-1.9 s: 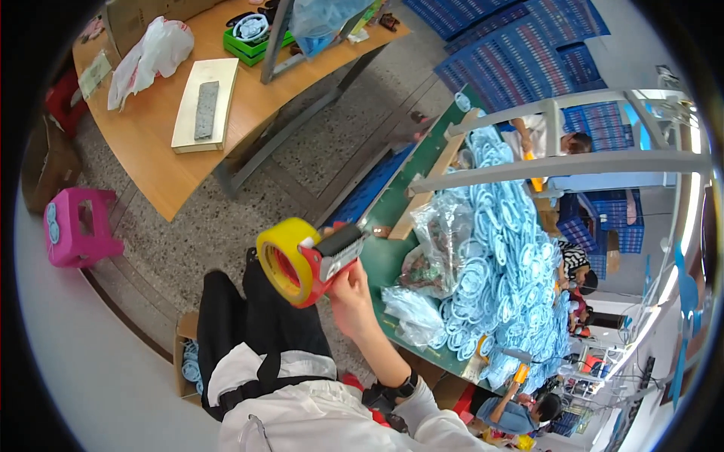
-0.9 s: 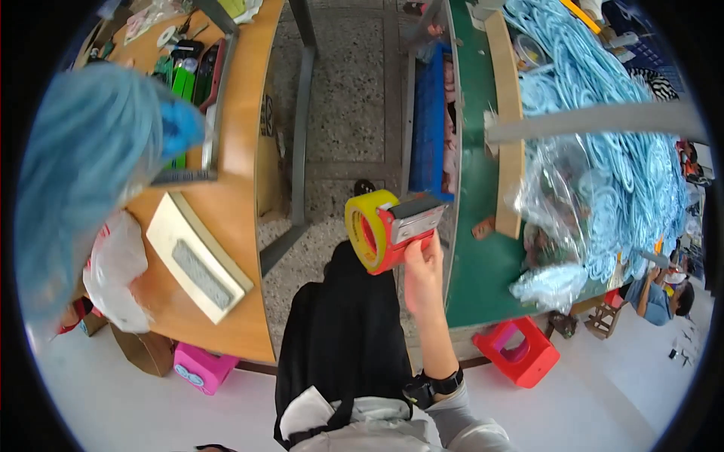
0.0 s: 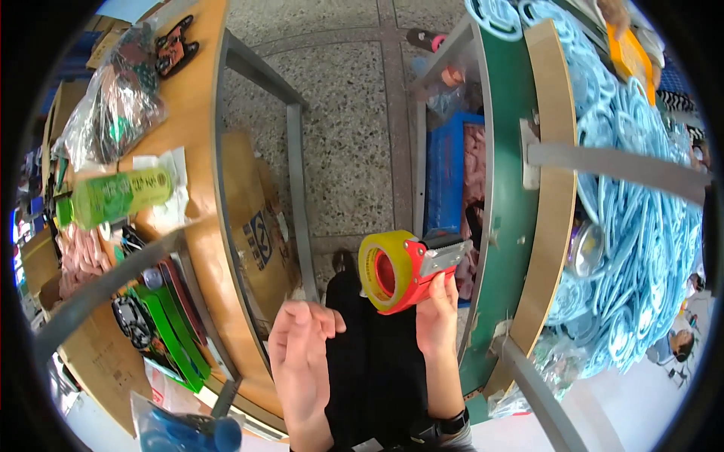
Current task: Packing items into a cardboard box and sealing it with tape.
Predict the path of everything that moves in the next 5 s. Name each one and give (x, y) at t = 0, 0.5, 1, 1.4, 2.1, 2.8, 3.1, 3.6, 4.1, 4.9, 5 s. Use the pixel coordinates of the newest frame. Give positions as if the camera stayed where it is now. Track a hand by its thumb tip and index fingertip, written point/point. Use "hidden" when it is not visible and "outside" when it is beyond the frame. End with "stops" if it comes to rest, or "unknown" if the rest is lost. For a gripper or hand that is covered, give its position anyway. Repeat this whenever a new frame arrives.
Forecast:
red tape dispenser with yellow roll: (409, 271) (381, 34) outside hidden hidden hidden hidden hidden hidden hidden hidden
left hand: (304, 311)/(324, 317) outside unknown
right hand: (439, 274)/(431, 252) (413, 21)/(406, 32) unknown

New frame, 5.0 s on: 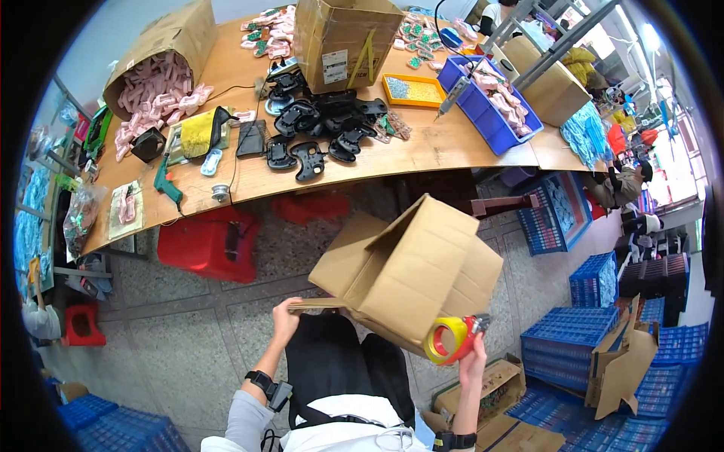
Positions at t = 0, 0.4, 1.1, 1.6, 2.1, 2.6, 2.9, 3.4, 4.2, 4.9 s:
red tape dispenser with yellow roll: (455, 339) (401, 284) (379, 295) (370, 341) (358, 348) (323, 345) (314, 327) (314, 325) (313, 329) (315, 337)
empty brown cardboard box: (409, 271) (400, 280) (392, 265) (392, 265) (392, 265) (392, 265) (392, 265) (385, 268) (381, 276) (353, 283)
left hand: (301, 310)/(301, 303) (297, 304)/(293, 290) (395, 316)/(358, 283) (382, 373)/(363, 327) (368, 374)/(346, 334) (330, 363)/(310, 338) (322, 342)/(305, 322) (322, 339)/(305, 322) (328, 342)/(313, 322) (328, 351)/(317, 329)
right hand: (480, 335)/(472, 324) (424, 272)/(414, 263) (396, 282)/(386, 276) (405, 290)/(381, 308) (369, 308)/(369, 311) (381, 208)/(382, 208) (374, 206)/(378, 200) (377, 197)/(383, 179) (289, 291)/(301, 273) (319, 305)/(322, 294)

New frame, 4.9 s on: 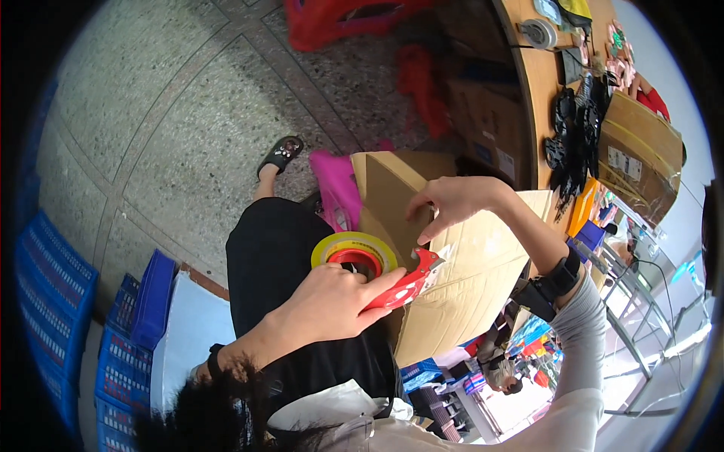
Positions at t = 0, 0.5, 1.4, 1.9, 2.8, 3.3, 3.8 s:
red tape dispenser with yellow roll: (379, 273) (372, 283) (336, 288) (348, 256) (433, 363) (537, 397) (497, 358)
empty brown cardboard box: (447, 254) (449, 267) (446, 264) (441, 257) (482, 287) (515, 294) (442, 272)
left hand: (380, 312)/(399, 274) (373, 315)/(383, 276) (329, 321)/(343, 274) (339, 277)/(345, 233) (425, 399)/(413, 366) (519, 432)/(532, 409) (496, 369)/(500, 343)
right hand: (422, 244)/(415, 218) (418, 252)/(416, 232) (416, 249)/(416, 238) (417, 247)/(414, 239) (525, 379)/(515, 375) (556, 389)/(559, 389) (474, 360)/(483, 341)

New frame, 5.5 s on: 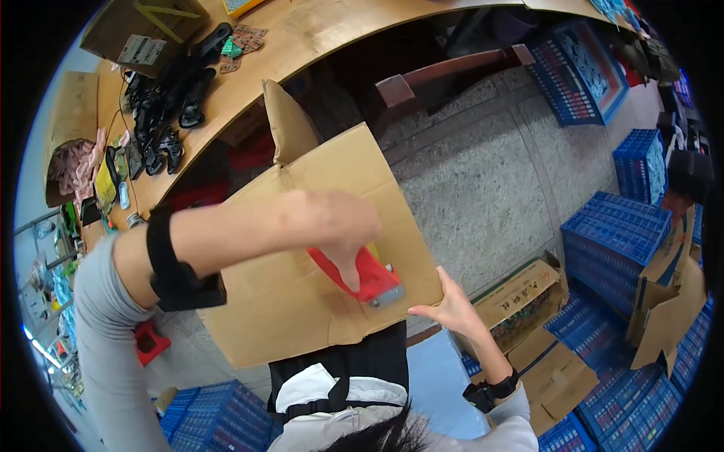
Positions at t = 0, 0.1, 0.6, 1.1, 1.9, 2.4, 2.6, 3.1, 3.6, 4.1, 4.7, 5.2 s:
red tape dispenser with yellow roll: (362, 275) (359, 242) (321, 126) (326, 121) (327, 121) (317, 117) (309, 113) (323, 140) (292, 66) (294, 89) (299, 88) (294, 83)
empty brown cardboard box: (317, 258) (318, 255) (321, 257) (321, 254) (320, 256) (314, 245) (313, 244) (313, 263) (304, 232) (297, 222) (323, 242) (327, 245)
left hand: (355, 290)/(340, 252) (347, 260)/(336, 221) (294, 135)/(298, 98) (301, 126)/(301, 94) (308, 123)/(295, 90) (303, 120)/(300, 87) (299, 123)/(290, 88) (315, 145)/(306, 107) (303, 130)/(306, 105) (308, 102)/(306, 91) (311, 110)/(303, 108) (311, 126)/(305, 117)
right hand: (412, 311)/(422, 273) (415, 312)/(426, 276) (419, 322)/(429, 289) (426, 316)/(434, 283) (428, 313)/(433, 281) (377, 162)/(371, 143) (362, 173)/(359, 159) (387, 166)/(377, 177) (339, 109)/(336, 82) (285, 104)/(260, 89) (359, 113)/(346, 102) (362, 118)/(360, 116)

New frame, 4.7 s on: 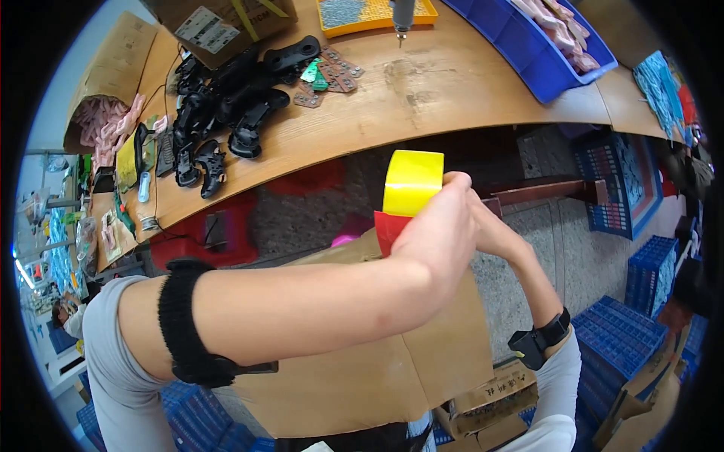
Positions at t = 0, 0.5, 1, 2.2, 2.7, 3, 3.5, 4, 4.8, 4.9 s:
red tape dispenser with yellow roll: (407, 203) (408, 200) (428, 285) (412, 217) (406, 215) (395, 264) (270, 342) (333, 322) (359, 252) (355, 245)
empty brown cardboard box: (368, 350) (366, 350) (356, 349) (358, 341) (359, 345) (361, 343) (339, 328) (351, 312) (369, 310) (371, 312)
left hand: (416, 242)/(406, 234) (412, 265)/(408, 250) (404, 298)/(411, 234) (393, 221)/(390, 167) (385, 223)/(385, 176) (366, 268)/(367, 232) (252, 383)/(204, 297) (331, 343)/(297, 293) (346, 268)/(325, 223) (341, 258)/(324, 220)
right hand: (441, 223)/(430, 204) (444, 232)/(438, 223) (441, 258)/(445, 268) (454, 279)/(467, 297) (449, 282)/(462, 300) (448, 309)/(459, 328) (382, 426)/(425, 425) (470, 349)/(485, 367) (479, 331)/(493, 309) (483, 332)/(507, 312)

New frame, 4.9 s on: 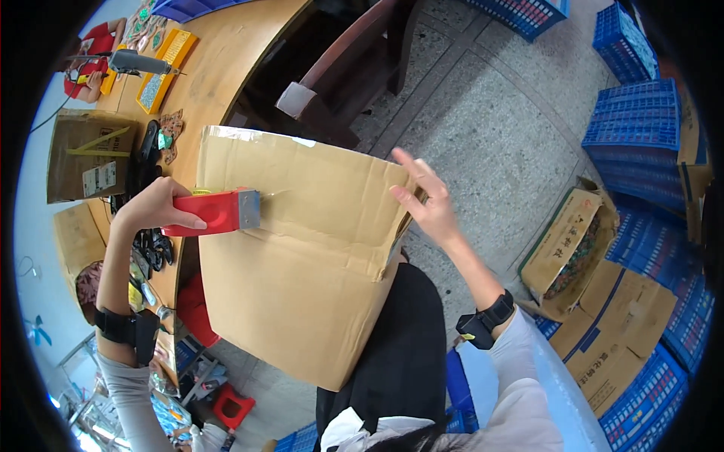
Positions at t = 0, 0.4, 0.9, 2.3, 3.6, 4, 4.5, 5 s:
red tape dispenser with yellow roll: (215, 211) (221, 192) (219, 189) (199, 193) (190, 202) (193, 199) stops
empty brown cardboard box: (296, 251) (300, 236) (323, 223) (311, 215) (297, 235) (300, 215) (294, 226) (305, 217)
left hand: (202, 226)/(187, 212) (204, 205)/(195, 194) (202, 201)/(192, 191) (185, 208)/(179, 197) (180, 217)/(166, 206) (180, 217)/(166, 198) (187, 219)/(176, 202) (182, 216)/(171, 198)
right hand: (392, 191)/(398, 152) (444, 196)/(441, 179) (407, 209)/(407, 206) (394, 180)/(404, 170) (370, 184)/(365, 185) (402, 162)/(381, 166) (396, 162)/(382, 167) (393, 143)/(392, 171)

